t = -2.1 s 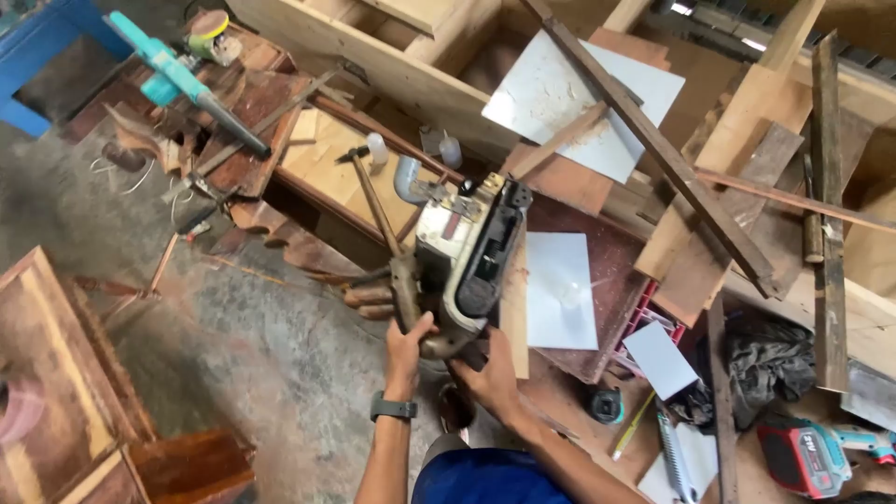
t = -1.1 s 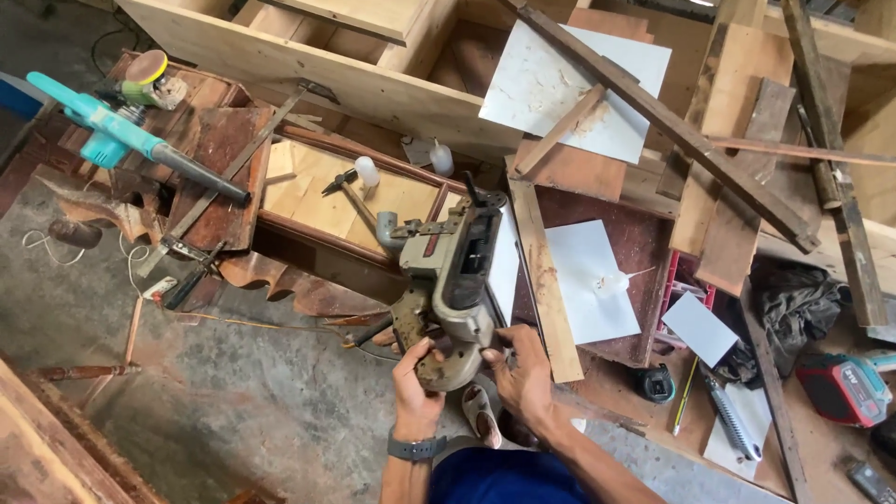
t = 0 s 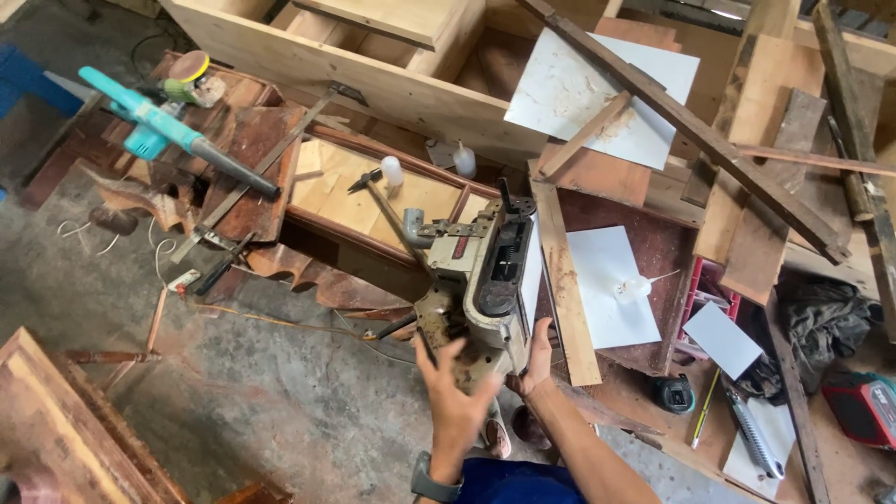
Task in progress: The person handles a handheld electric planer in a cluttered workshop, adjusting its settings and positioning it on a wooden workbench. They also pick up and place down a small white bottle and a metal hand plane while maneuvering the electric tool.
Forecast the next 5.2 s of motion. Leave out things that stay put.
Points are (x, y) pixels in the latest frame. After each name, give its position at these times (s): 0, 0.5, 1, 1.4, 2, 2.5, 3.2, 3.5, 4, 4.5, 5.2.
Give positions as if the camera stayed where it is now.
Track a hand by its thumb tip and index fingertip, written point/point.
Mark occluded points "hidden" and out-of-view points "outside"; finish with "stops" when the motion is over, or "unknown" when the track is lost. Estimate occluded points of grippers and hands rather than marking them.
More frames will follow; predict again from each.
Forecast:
beige and black electric belt sander: (482, 284) (485, 288) (514, 281) (445, 268) (397, 278) (386, 282) (366, 300) (360, 303) (330, 306) (357, 294) (358, 310)
left hand: (499, 373)/(469, 340) (490, 376)/(476, 376) (491, 389)/(475, 384) (451, 367)/(427, 367) (401, 363)/(401, 355) (396, 366)/(399, 371) (387, 382)/(386, 384) (374, 386)/(377, 365) (304, 344)/(289, 291) (354, 319)/(337, 252) (354, 322)/(335, 244)
right hand: (548, 312)/(493, 309) (531, 327)/(512, 320) (563, 319)/(574, 282) (467, 277)/(490, 250) (403, 307)/(414, 243) (391, 302)/(393, 242) (349, 325)/(354, 269) (342, 333)/(358, 274) (328, 336)/(352, 274) (354, 337)/(384, 279) (590, 366)/(632, 359)

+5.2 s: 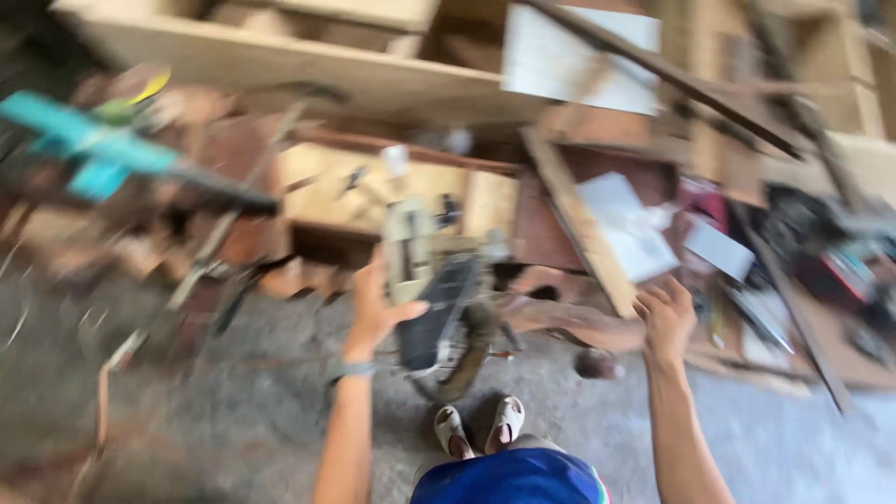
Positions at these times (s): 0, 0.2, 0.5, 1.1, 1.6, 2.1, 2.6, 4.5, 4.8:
beige and black electric belt sander: (434, 294) (439, 292) (441, 288) (440, 283) (434, 285) (426, 288) (441, 288) hidden (465, 275)
white glue bottle with long thin nozzle: (652, 220) (652, 220) (656, 217) (651, 249) (488, 328) (439, 339) (454, 337) hidden hidden
silver and black utility knife: (757, 319) (757, 319) (757, 319) (757, 319) (757, 319) (757, 319) (757, 319) (756, 315) (690, 288)
left hand: (437, 306)/(389, 236) (436, 299)/(385, 234) (425, 299)/(385, 242) (428, 299)/(385, 241) (389, 258)/(389, 230) (390, 258)/(387, 242) (399, 243)/(399, 241) unknown
right hand: (640, 296)/(671, 279) (647, 271)/(664, 262) (629, 215)/(659, 215) (631, 240)/(667, 238) (496, 321)/(516, 318) (446, 331)/(480, 325) (450, 329)/(483, 326) (728, 329)/(732, 319) (711, 279)/(710, 260)

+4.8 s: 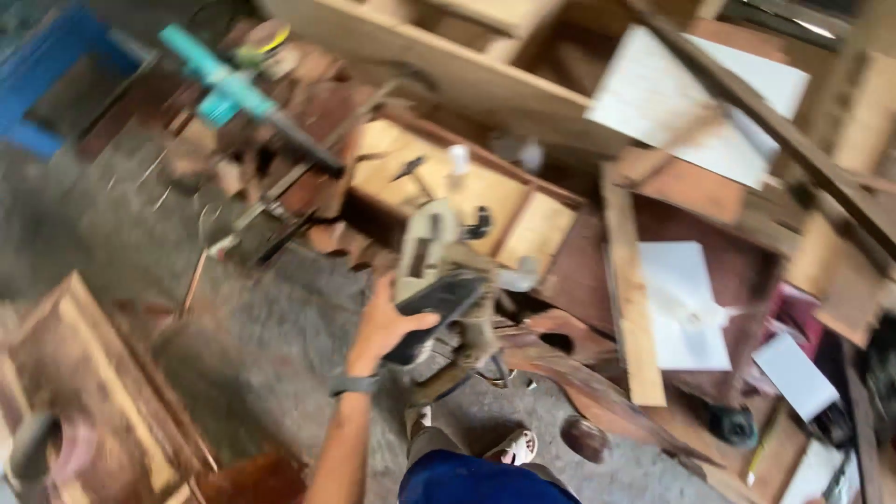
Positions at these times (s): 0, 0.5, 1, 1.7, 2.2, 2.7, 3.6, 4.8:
beige and black electric belt sander: (445, 294) (428, 286) (399, 286) (390, 281) (392, 278) (398, 279) (416, 277) (444, 305)
silver and black utility knife: (710, 404) (468, 234) (379, 185) (400, 190) (410, 182) (419, 182) (448, 188) (476, 373)
left hand: (444, 317)/(397, 269) (432, 315)/(387, 269) (415, 318)/(377, 270) (405, 313)/(374, 271) (406, 311)/(377, 270) (407, 313)/(382, 271) (433, 313)/(392, 271) (415, 228)/(424, 239)
right hand: (753, 404)/(762, 382) (496, 247)/(490, 221) (413, 210)/(410, 204) (430, 208)/(427, 203) (436, 204)/(429, 198) (425, 214)/(459, 201) (439, 205)/(468, 186) (460, 360)/(474, 360)

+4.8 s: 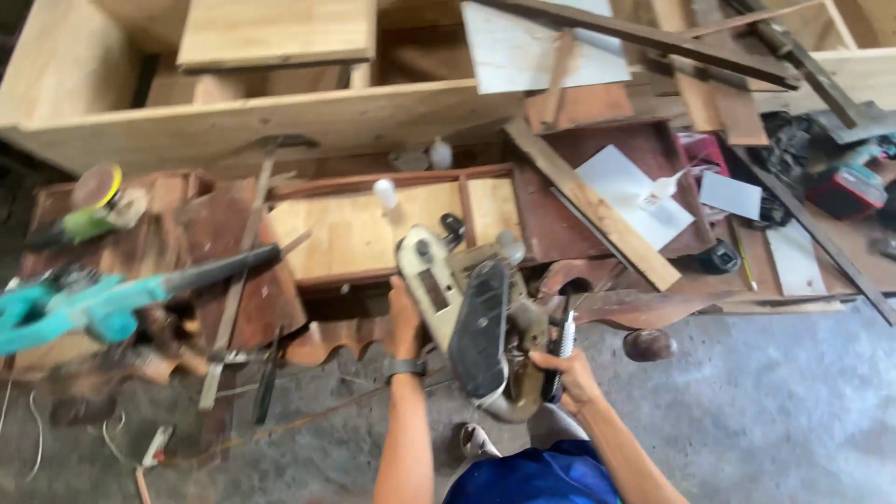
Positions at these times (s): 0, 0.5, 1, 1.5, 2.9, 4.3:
beige and black electric belt sander: (473, 319) (463, 320) (469, 286) (492, 207) (498, 195) (498, 205)
silver and black utility knife: (563, 347) (560, 339) (582, 301) (578, 214) (564, 225) (503, 125)
left hand: (398, 273)/(406, 280) (394, 268)/(415, 277) (391, 225)/(412, 238) (410, 173)/(416, 190) (501, 194)/(436, 171) (448, 198)/(440, 123)
right hand: (527, 353)/(534, 344) (530, 357)/(527, 335) (545, 318)/(540, 295) (542, 242)/(546, 223) (533, 237)/(545, 229) (482, 159)/(486, 145)

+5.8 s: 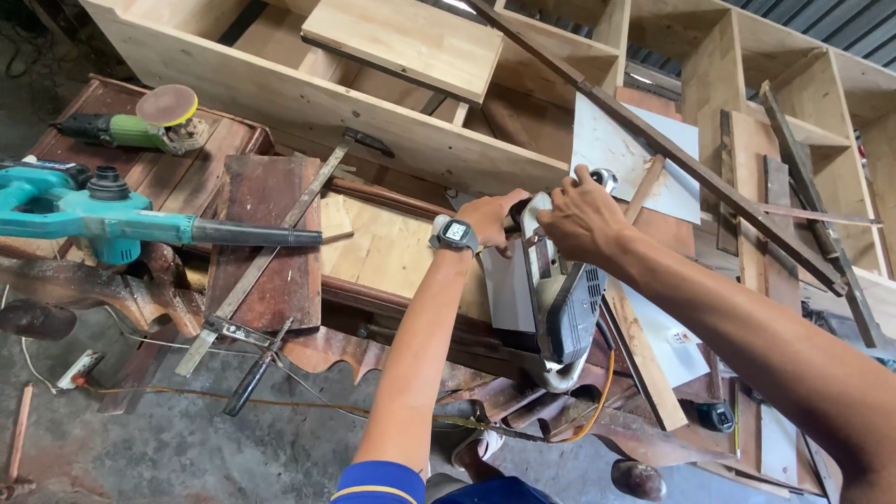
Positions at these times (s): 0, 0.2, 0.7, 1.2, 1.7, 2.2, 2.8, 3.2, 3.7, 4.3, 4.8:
silver and black utility knife: (577, 199) (571, 197) (648, 117) (563, 264) (550, 271) (545, 270) (544, 269) (544, 267) (540, 265) stops
left hand: (509, 264)/(528, 196) (510, 264)/(528, 198) (504, 255)/(528, 198) (511, 254)/(512, 231) (518, 254)/(518, 237) (518, 252)/(516, 237) (518, 251)/(515, 238) (518, 255)/(500, 237) (521, 260)/(514, 239) stops
right hand: (555, 233)/(551, 221) (558, 227)/(561, 223) (603, 156)/(617, 159) (560, 248)/(557, 274) (539, 272)/(545, 283) (534, 271)/(542, 278) (535, 272)/(541, 279) (535, 270)/(542, 278) (534, 267)/(542, 276) (534, 268)/(543, 278) (528, 271)/(538, 282)

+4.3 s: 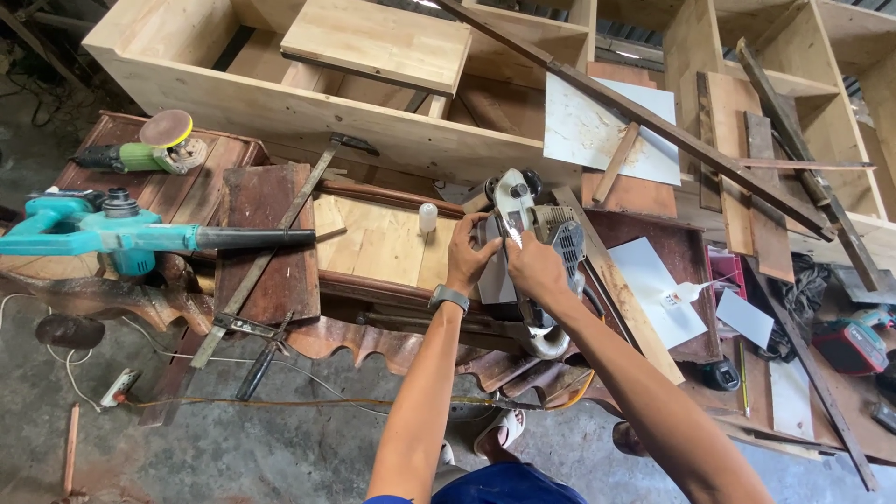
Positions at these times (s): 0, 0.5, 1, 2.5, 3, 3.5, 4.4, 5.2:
silver and black utility knife: (514, 237) (511, 235) (508, 232) (626, 328) (629, 309) (575, 219) (539, 181) (534, 176)
left hand: (501, 237)/(489, 214) (490, 240)/(484, 215) (488, 242)/(482, 217) (494, 224)/(493, 217) (494, 235)/(493, 219) (483, 224)/(489, 215) (564, 275)/(484, 242) (558, 282)/(489, 251)
right hand: (508, 240)/(521, 249) (504, 243)/(516, 254) (502, 246)/(514, 256) (623, 327)/(617, 334) (614, 309)/(631, 299) (550, 235)/(539, 217) (524, 202)/(533, 205) (526, 203)/(529, 199)

